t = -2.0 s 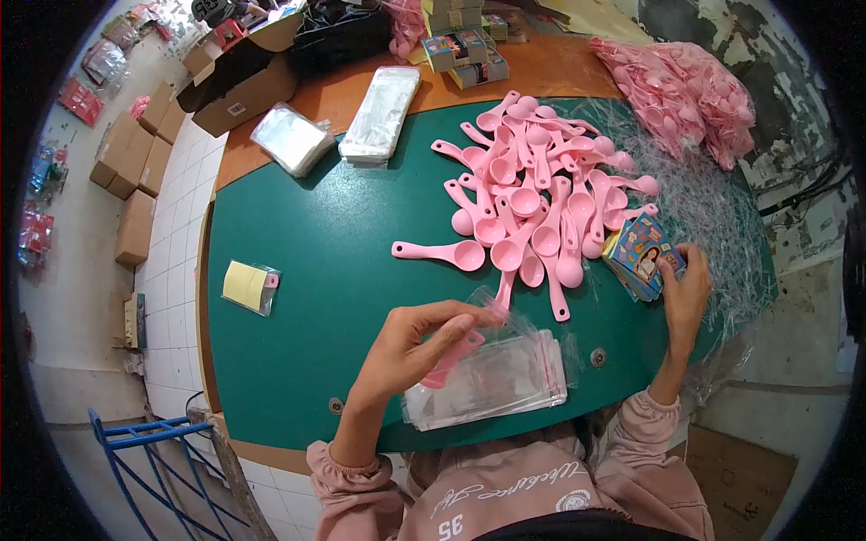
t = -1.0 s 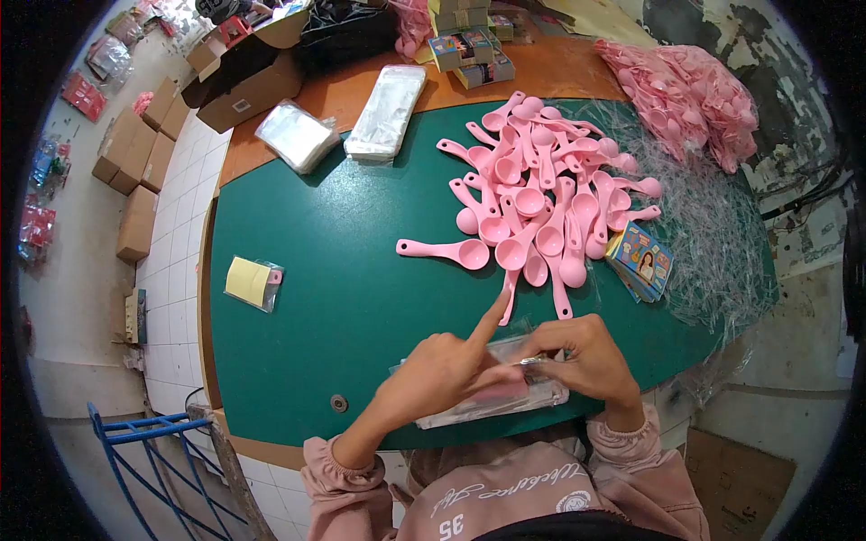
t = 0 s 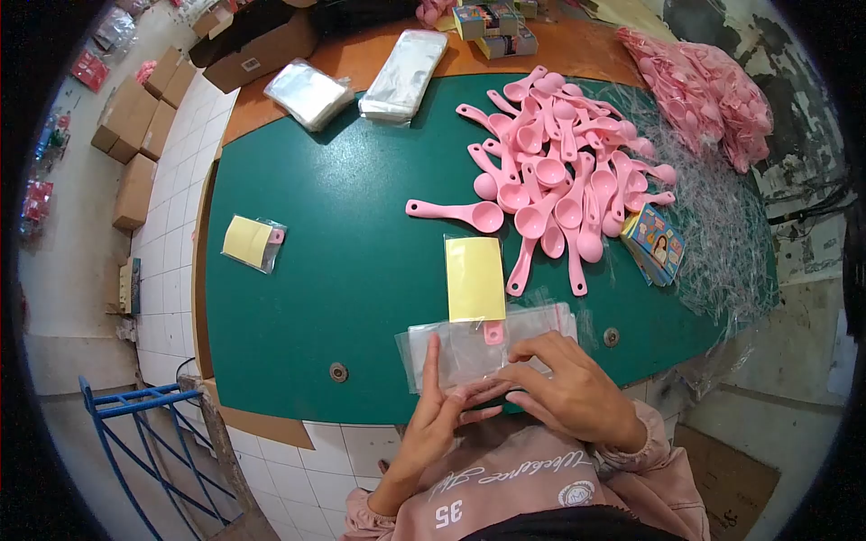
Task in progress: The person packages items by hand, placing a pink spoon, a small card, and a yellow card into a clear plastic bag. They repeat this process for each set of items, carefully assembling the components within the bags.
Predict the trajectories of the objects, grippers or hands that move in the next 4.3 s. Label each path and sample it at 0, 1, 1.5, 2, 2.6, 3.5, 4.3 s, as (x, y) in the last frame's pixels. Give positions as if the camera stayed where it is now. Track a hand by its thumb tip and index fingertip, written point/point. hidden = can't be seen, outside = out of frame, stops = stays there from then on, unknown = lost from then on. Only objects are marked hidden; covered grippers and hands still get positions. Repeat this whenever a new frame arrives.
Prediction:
pink plastic spoon: (494, 330) (494, 352) (503, 347) (504, 358) (514, 380) (492, 387) (270, 230)
picture card with yellow back: (475, 279) (471, 301) (479, 297) (476, 312) (476, 337) (451, 343) (245, 223)
clear plastic bag: (475, 308) (473, 325) (481, 319) (479, 332) (478, 344) (456, 349) (252, 225)
pink plastic spoon: (524, 257) (524, 257) (524, 257) (524, 257) (524, 257) (524, 257) (613, 273)
left hand: (461, 384)/(432, 338) (455, 384)/(474, 362) (468, 390)/(493, 385) (458, 403)/(478, 392) (487, 407)/(482, 396) (462, 396)/(447, 366) (508, 316)/(503, 296)
right hand: (515, 409)/(507, 377) (644, 397)/(640, 377) (516, 384)/(512, 358) (516, 387)/(513, 371) (519, 384)/(524, 377) (510, 381)/(498, 347) (633, 256)/(619, 245)

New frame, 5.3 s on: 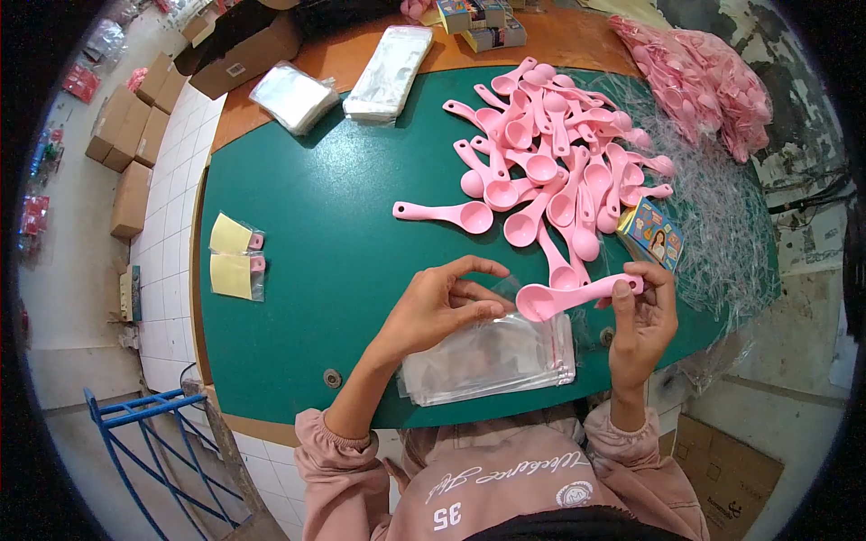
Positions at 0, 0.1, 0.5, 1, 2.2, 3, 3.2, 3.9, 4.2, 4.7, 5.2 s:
picture card with yellow back: (230, 235) (230, 235) (230, 235) (230, 235) (230, 235) (230, 235) (230, 235) (459, 309) (457, 312) (456, 304) (588, 276)
pink plastic spoon: (578, 295) (567, 300) (538, 315) (455, 335) (466, 345) (495, 351) (500, 352) (489, 352) (489, 354) (487, 347) (555, 281)
picture card with yellow back: (655, 235) (655, 235) (655, 235) (654, 234) (566, 316) (524, 338) (522, 334) (459, 309) (458, 311) (456, 303) (588, 276)
clear plastic bag: (474, 329) (474, 329) (486, 346) (474, 307) (484, 331) (520, 345) (526, 340) (463, 331) (463, 332) (462, 325) (605, 275)
left hand: (500, 309)/(499, 277) (504, 312)/(505, 278) (506, 322)/(503, 323) (492, 274)/(511, 297) (516, 301)/(519, 308) (458, 354)/(475, 287) (457, 353)/(468, 278) (459, 401)/(439, 348) (452, 408)/(434, 355) (448, 387)/(462, 352) (495, 383)/(509, 366)
right hand: (618, 284)/(625, 267) (602, 286)/(613, 268) (567, 296)/(589, 266) (668, 235)/(682, 221) (599, 303)/(585, 281) (548, 343)/(554, 328) (552, 343)/(568, 328) (494, 413)/(491, 396) (480, 424)/(477, 408) (598, 396)/(596, 375) (704, 212)/(699, 202)

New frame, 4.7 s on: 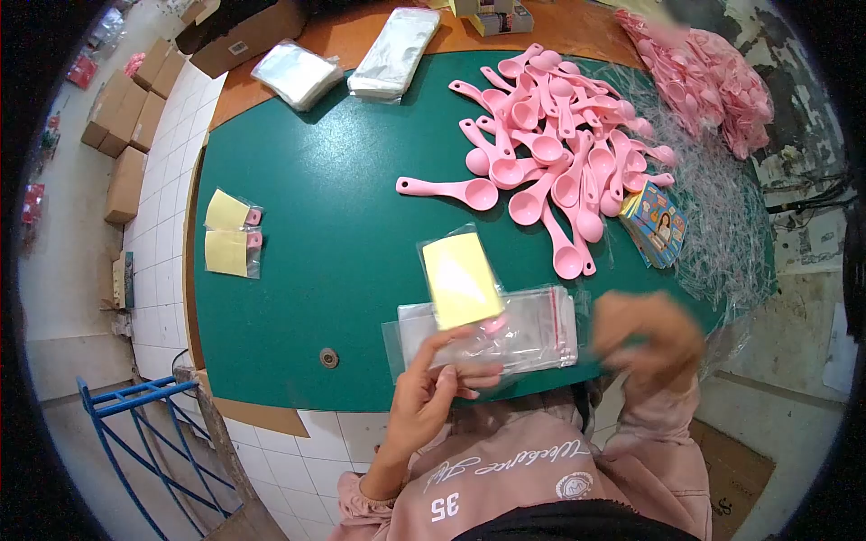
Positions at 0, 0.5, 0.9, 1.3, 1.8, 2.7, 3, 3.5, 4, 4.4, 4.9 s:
picture card with yellow back: (460, 280) (593, 257) (593, 257) (579, 277) (535, 281) (466, 286) (467, 294) (462, 288) (460, 287) (458, 289) (269, 200)
pink plastic spoon: (492, 325) (562, 259) (562, 259) (625, 288) (571, 309) (489, 334) (488, 343) (491, 335) (490, 335) (489, 338) (302, 237)
picture card with yellow back: (460, 280) (593, 257) (593, 257) (579, 277) (535, 281) (466, 286) (467, 294) (462, 288) (460, 287) (458, 289) (269, 200)
clear plastic bag: (465, 303) (610, 256) (610, 256) (598, 289) (501, 270) (472, 307) (472, 313) (465, 300) (463, 297) (462, 297) (274, 207)
left hand: (451, 366)/(466, 330) (500, 362)/(514, 345) (535, 378)/(547, 358) (582, 364)/(583, 310) (488, 270)/(520, 223) (479, 359)/(454, 354) (474, 371)/(446, 362) (461, 355)/(447, 356) (445, 343)/(435, 340) (443, 344)/(434, 313) (253, 252)/(240, 220)
right hand: (608, 373)/(606, 352) (707, 200)/(702, 191) (668, 231)/(660, 205) (672, 296)/(672, 282) (704, 160)/(697, 161) (499, 353)/(501, 337) (505, 362)/(503, 343) (505, 332)/(509, 329) (506, 328)/(509, 324) (503, 336)/(492, 293) (506, 357)/(484, 340)

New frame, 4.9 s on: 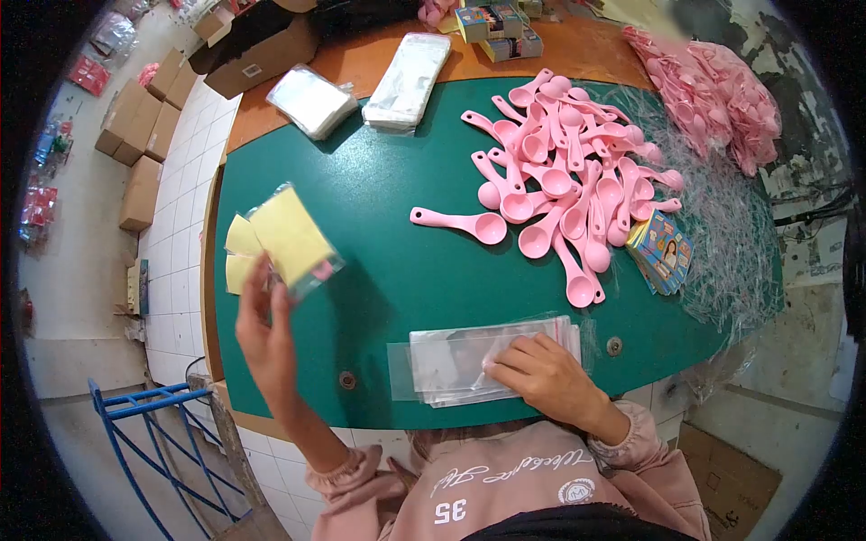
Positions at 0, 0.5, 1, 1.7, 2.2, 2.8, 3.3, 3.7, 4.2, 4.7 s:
picture card with yellow back: (290, 235) (270, 202) stops
pink plastic spoon: (322, 270) (297, 203) stops
picture card with yellow back: (290, 235) (270, 202) stops
clear plastic bag: (295, 242) (275, 205) stops
pink plastic spoon: hidden hidden (535, 187) (577, 212) (555, 256) (529, 285) (483, 324) (465, 329) stops
picture card with yellow back: (663, 249) (663, 249) (663, 249) (663, 249) (663, 249) (663, 249) (663, 249) (664, 248) (677, 241) (558, 279)
clear plastic bag: hidden (504, 353) (494, 346) (496, 305) (490, 317) (494, 317) (491, 314) (482, 311) (482, 311) (483, 318)
left hand: (276, 284)/(262, 254) (511, 347)/(509, 321) (504, 317)/(502, 302) (505, 297)/(505, 267) (507, 299)/(506, 273) (513, 292)/(525, 274) (503, 278)/(526, 296) (493, 265)/(523, 282) (498, 272)/(524, 284) (505, 279)/(517, 291)
right hand: (513, 383)/(492, 368) (763, 213)/(762, 197) (514, 198)/(523, 187) (565, 222)/(548, 212) (562, 248)/(573, 201) (554, 268)/(549, 216) (550, 321)/(522, 284) (688, 248)/(700, 230) (700, 243)/(706, 237) (599, 255)/(602, 238)

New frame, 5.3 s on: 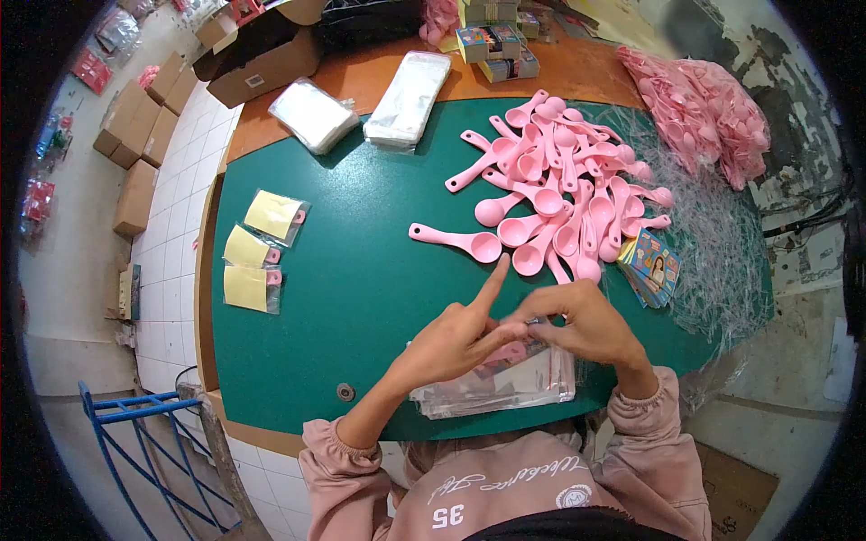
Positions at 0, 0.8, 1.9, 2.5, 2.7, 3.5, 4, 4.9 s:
pink plastic spoon: (501, 357) (510, 332) (513, 358) (503, 371) (513, 364) (502, 365) (504, 370) (519, 371)
picture card with yellow back: (521, 333) (505, 314) (484, 318) (483, 324) (487, 322) (484, 318) (485, 323) (486, 329)
clear plastic bag: (503, 349) (523, 323) (488, 342) (486, 348) (491, 344) (484, 342) (485, 346) (490, 339)
left hand: (519, 328)/(502, 258) (481, 331)/(489, 273) (476, 403)/(457, 355) (472, 390)/(453, 354) (484, 398)/(500, 389) (464, 400)/(472, 381) (469, 417)/(481, 428) (485, 392)/(477, 386)
right hand: (526, 339)/(515, 318) (548, 322)/(555, 309) (504, 417)/(499, 403) (540, 436)/(535, 422) (682, 246)/(681, 237) (534, 388)/(533, 373) (514, 385)/(510, 371) (529, 373)/(532, 370)

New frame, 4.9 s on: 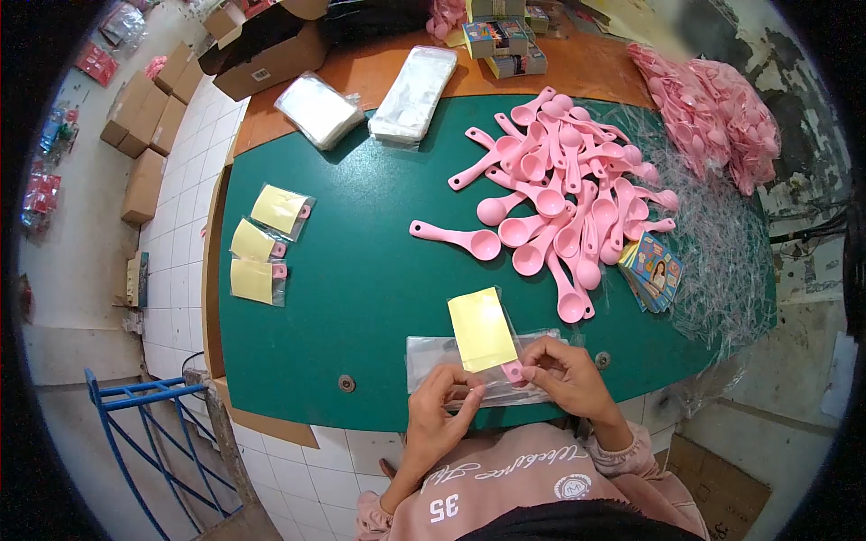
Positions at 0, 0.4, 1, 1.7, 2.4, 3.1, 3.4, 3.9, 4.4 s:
pink plastic spoon: (513, 371) (513, 361) (366, 271) (341, 257) stops
picture card with yellow back: (482, 329) (478, 324) (329, 245) (312, 237) stops
clear plastic bag: (486, 338) (482, 332) (337, 253) (319, 245) stops
pink plastic spoon: (563, 288) (563, 288) (555, 263) (558, 272) (565, 341) (543, 331) (511, 348) (465, 340) (479, 344)
picture card with yellow back: (656, 269) (656, 269) (656, 269) (656, 269) (656, 269) (656, 269) (656, 269) (659, 266) (623, 276)
clear plastic bag: hidden hidden (485, 364) (491, 360) (490, 344) (495, 356) (499, 350) (482, 323) (496, 333)
left hand: (480, 389)/(472, 382) (477, 376)/(462, 369) (347, 305)/(326, 272) (512, 338)/(511, 328) (504, 328)/(492, 314) (520, 327)/(529, 310) (522, 324)/(526, 337) (493, 288)/(514, 295) (515, 298)/(533, 305)
right hand: (522, 373)/(526, 369) (520, 357)/(527, 350) (553, 273)/(565, 252) (563, 274)/(564, 244) (591, 319)/(598, 314) (583, 301)/(589, 295) (558, 330)/(560, 312) (665, 269)/(677, 258) (652, 266)/(656, 253)

